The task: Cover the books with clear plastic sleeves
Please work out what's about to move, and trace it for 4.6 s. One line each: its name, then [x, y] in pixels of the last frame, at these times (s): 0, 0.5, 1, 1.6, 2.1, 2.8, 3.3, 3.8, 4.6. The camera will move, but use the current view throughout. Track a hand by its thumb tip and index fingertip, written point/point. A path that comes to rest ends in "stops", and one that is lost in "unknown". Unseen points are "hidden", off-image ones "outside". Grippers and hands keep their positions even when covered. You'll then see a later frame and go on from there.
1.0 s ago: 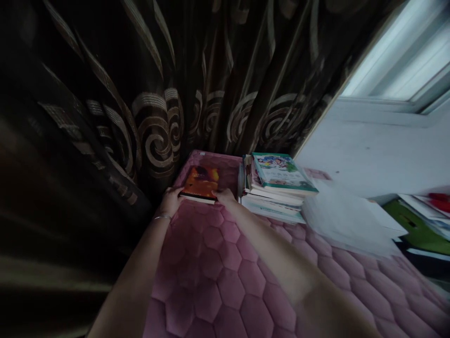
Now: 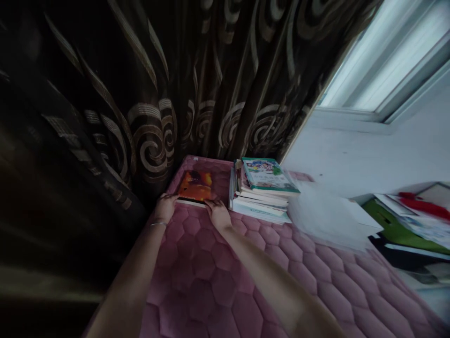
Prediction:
clear plastic sleeve: hidden hidden hidden [329, 207] [342, 207] [284, 294] [263, 290] [226, 288] [296, 325]
left hand: [174, 201]/[180, 196] [182, 226]/[182, 218] [248, 266]/[250, 252] [245, 259]/[249, 254] [245, 259]/[250, 255] [248, 259]/[246, 250] [256, 319]/[237, 291] outside/[204, 315] [281, 335]/[281, 303]
right hand: [207, 205]/[203, 200] [250, 265]/[239, 253] [270, 278]/[257, 266] [335, 226]/[329, 213] [392, 227]/[377, 216] outside outside [271, 258]/[273, 257] [336, 309]/[332, 295]

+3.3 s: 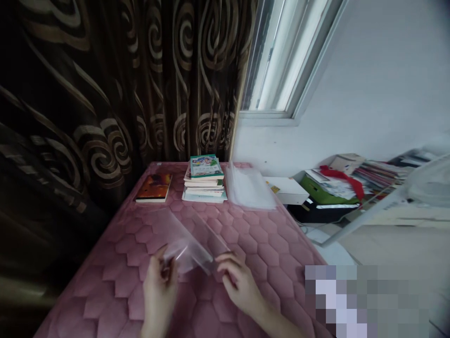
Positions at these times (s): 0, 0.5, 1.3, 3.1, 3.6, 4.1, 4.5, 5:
green illustrated book: [206, 166] [206, 166] [206, 166] [201, 167] [230, 221] [231, 250] stops
clear plastic sleeve: [186, 244] [170, 254] [219, 266] [211, 258] [208, 265] [204, 268] stops
left hand: [175, 259]/[169, 249] [147, 289]/[148, 273] [201, 271]/[206, 253] [220, 282]/[221, 253] [198, 267]/[205, 257] [201, 282]/[209, 259] [206, 295]/[209, 263] [201, 289]/[210, 259]
right hand: [228, 274]/[218, 274] [208, 229]/[211, 228] [247, 250]/[249, 243] [208, 168]/[208, 166] [252, 237]/[247, 228] [251, 265]/[245, 255] [249, 262]/[247, 259] [249, 258]/[248, 261]

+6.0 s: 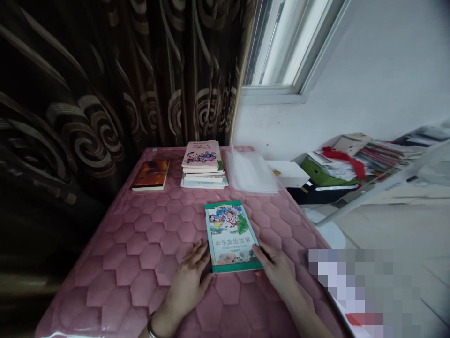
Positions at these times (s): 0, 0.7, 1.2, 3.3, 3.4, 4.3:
green illustrated book: [231, 236] [232, 235] [231, 235] [235, 246] [234, 248] [218, 262]
clear plastic sleeve: [204, 253] [205, 253] [204, 253] [214, 239] [214, 239] [218, 231]
left hand: [207, 271]/[215, 250] [209, 272]/[215, 250] [208, 271]/[212, 246] [209, 250]/[212, 239] [209, 249]/[212, 238] [204, 240]/[211, 230]

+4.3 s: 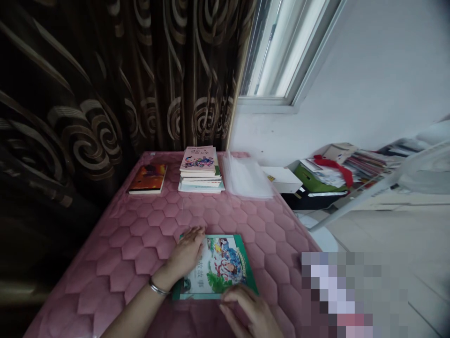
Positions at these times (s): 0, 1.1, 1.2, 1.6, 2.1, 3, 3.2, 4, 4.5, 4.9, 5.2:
green illustrated book: [214, 267] [212, 271] [213, 271] [215, 263] [216, 259] [214, 260] [214, 260] [214, 256] stops
clear plastic sleeve: [214, 235] [213, 231] [213, 231] [213, 231] [212, 224] [210, 212] [211, 211] [209, 209] stops
left hand: [200, 244]/[207, 233] [178, 254]/[188, 247] [180, 252]/[187, 249] [186, 232]/[186, 233] unknown

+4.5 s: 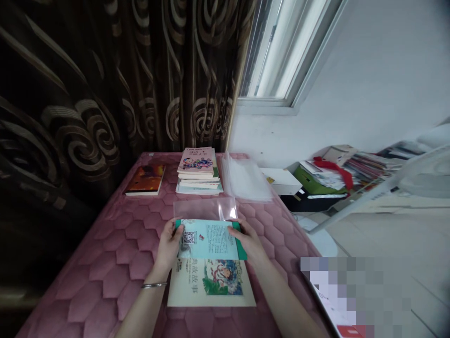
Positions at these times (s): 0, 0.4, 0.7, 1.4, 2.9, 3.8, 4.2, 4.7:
left hand: [183, 225]/[181, 220] [183, 226]/[181, 222] [183, 226]/[182, 223] [183, 226]/[181, 224] [182, 228]/[181, 223] [182, 226]/[184, 228] [182, 226]/[183, 229] [182, 226]/[183, 231]
right hand: [228, 227]/[231, 222] [229, 227]/[233, 223] [228, 226]/[232, 225] [232, 223]/[229, 228] [231, 224]/[230, 232] stops

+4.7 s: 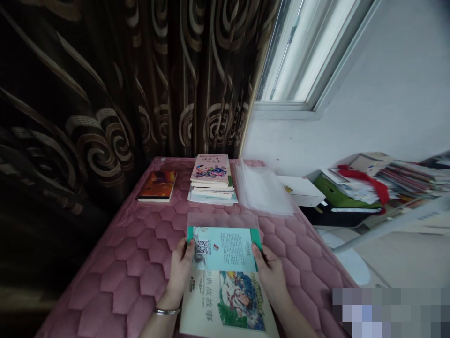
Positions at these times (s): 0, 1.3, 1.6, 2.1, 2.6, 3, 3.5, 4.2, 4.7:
green illustrated book: [226, 278] [226, 275] [226, 274] [226, 272] stops

